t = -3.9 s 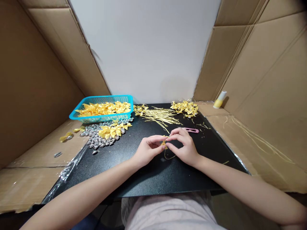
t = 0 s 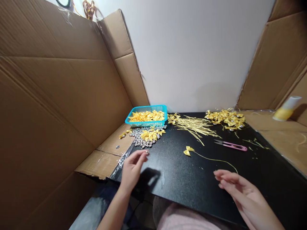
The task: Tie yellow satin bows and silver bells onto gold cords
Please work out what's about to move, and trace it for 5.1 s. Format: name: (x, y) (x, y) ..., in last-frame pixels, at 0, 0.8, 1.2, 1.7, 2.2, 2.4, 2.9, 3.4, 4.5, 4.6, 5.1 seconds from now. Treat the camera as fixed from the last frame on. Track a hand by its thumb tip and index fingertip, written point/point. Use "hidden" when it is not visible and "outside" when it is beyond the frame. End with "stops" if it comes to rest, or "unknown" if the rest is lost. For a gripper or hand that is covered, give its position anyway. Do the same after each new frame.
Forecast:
yellow satin bow: (189, 151) (189, 151) (189, 151) (189, 151) (189, 151) (190, 166) (192, 163) (194, 156) (197, 149) (196, 149) (194, 154)
gold cord with needle: (223, 161) (222, 160) (223, 160) (223, 160) (204, 167) (202, 139) (201, 128) (199, 106) (208, 101) (207, 100) (232, 137)
silver bell: (147, 153) (202, 175) (204, 176) (206, 181) (200, 188) (197, 174) (197, 155) (200, 159) hidden hidden hidden
left hand: (147, 154)/(149, 154) (201, 175)/(200, 175) (203, 179)/(203, 179) (205, 180)/(206, 181) (210, 152)/(208, 158) (207, 101)/(205, 106) (206, 75)/(204, 82) (202, 41)/(199, 53) (202, 152)/(194, 150) (200, 152)/(195, 151) (200, 160)/(194, 152)
right hand: (221, 182)/(222, 181) (204, 183)/(210, 181) (206, 181)/(213, 181) (204, 185)/(212, 185) (203, 184)/(210, 183) (203, 177)/(208, 174) (235, 120)/(231, 115) (203, 52)/(201, 56) (215, 58)/(215, 62) (216, 56)/(216, 58) (255, 78)/(254, 80)

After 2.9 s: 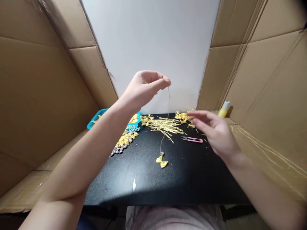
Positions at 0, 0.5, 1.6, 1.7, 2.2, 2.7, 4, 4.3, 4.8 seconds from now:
yellow satin bow: (162, 162) (164, 154) (168, 147) (168, 148) (167, 153) (169, 152) (171, 151) stops
gold cord with needle: (166, 128) (164, 108) (172, 103) (171, 103) (191, 133) (177, 156) (175, 159) stops
silver bell: (162, 154) (165, 157) hidden hidden hidden (167, 156) (170, 159) stops
left hand: (166, 80)/(166, 87) (160, 50)/(159, 60) (171, 150)/(165, 149) (170, 150)/(166, 150) (170, 157)/(165, 151) (165, 153)/(164, 154) (170, 151)/(167, 154) stops
right hand: (189, 119)/(188, 115) (163, 60)/(162, 63) (171, 67)/(172, 70) (173, 65)/(173, 67) (200, 87)/(199, 88) (174, 144)/(172, 143) (173, 153)/(178, 160) stops

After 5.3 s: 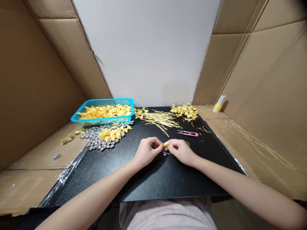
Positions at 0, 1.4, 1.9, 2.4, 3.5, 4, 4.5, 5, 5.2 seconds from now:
gold cord with needle: (188, 143) (188, 144) (187, 144) (186, 144) (176, 150) stops
silver bell: (165, 153) (164, 153) (164, 154) (164, 151) (167, 146) (169, 151) stops
right hand: (168, 147)/(174, 154) (168, 147)/(174, 153) (168, 147)/(173, 155) (168, 147)/(171, 154) (167, 147)/(167, 147) (171, 142)/(169, 145) (169, 141)/(171, 142) stops

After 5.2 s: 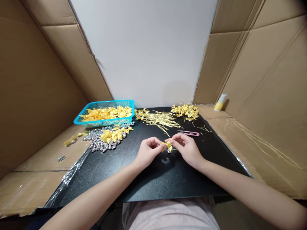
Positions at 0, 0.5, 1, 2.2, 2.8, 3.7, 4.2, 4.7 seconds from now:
gold cord with needle: (175, 150) (174, 150) (172, 152) hidden hidden hidden hidden (182, 149)
left hand: (168, 145)/(162, 149) (168, 146)/(162, 149) (168, 145)/(162, 149) (169, 146)/(163, 149) (168, 146)/(162, 149) (167, 146)/(165, 143) (167, 147)/(167, 145) (167, 147)/(168, 145)
right hand: (169, 141)/(172, 143) (169, 142)/(172, 143) (170, 145)/(168, 146) (171, 152)/(164, 151) (171, 151)/(165, 152) (172, 151)/(167, 150) (172, 152)/(166, 152) (172, 148)/(169, 150)

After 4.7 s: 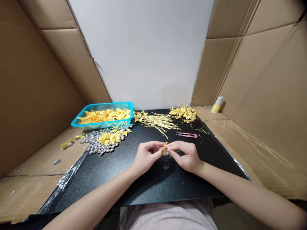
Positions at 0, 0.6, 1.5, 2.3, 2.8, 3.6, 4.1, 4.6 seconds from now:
yellow satin bow: (165, 149) (165, 149) (165, 150) (165, 150) (165, 153) (163, 142) (166, 147) (167, 148)
gold cord with needle: (180, 151) (178, 151) (177, 151) (177, 152) (175, 153) (171, 154) stops
left hand: (165, 150)/(166, 147) (167, 150)/(167, 146) (167, 151)/(168, 148) (165, 151)/(168, 149) (166, 153)/(169, 150) (161, 149)/(158, 146) (162, 147)/(161, 146) (164, 148)/(164, 148)
right hand: (170, 150)/(168, 152) (170, 150)/(169, 152) (170, 150)/(168, 153) (170, 150)/(168, 154) (169, 152)/(166, 156) (172, 146)/(172, 149) (168, 144)/(168, 146) (167, 147)/(167, 148)

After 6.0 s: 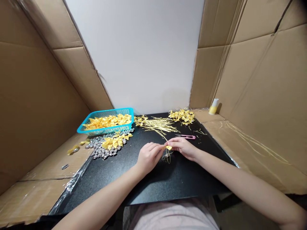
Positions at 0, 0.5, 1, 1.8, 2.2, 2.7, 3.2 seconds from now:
yellow satin bow: (168, 148) (166, 148) (169, 147) (162, 147) (164, 142) (165, 143) (166, 145)
gold cord with needle: (168, 157) (168, 157) (171, 155) (166, 154) (161, 146) (162, 127) (167, 123)
left hand: (163, 150)/(167, 148) (164, 149)/(166, 150) (166, 150)/(167, 152) (162, 149)/(165, 149) (160, 144)/(164, 142) (161, 145)/(165, 143) (162, 146)/(166, 145)
right hand: (166, 145)/(164, 145) (165, 145)/(168, 147) (166, 143)/(170, 145) (166, 144)/(165, 140) (156, 125)/(158, 122) (156, 100)/(159, 97) (167, 90)/(169, 88)

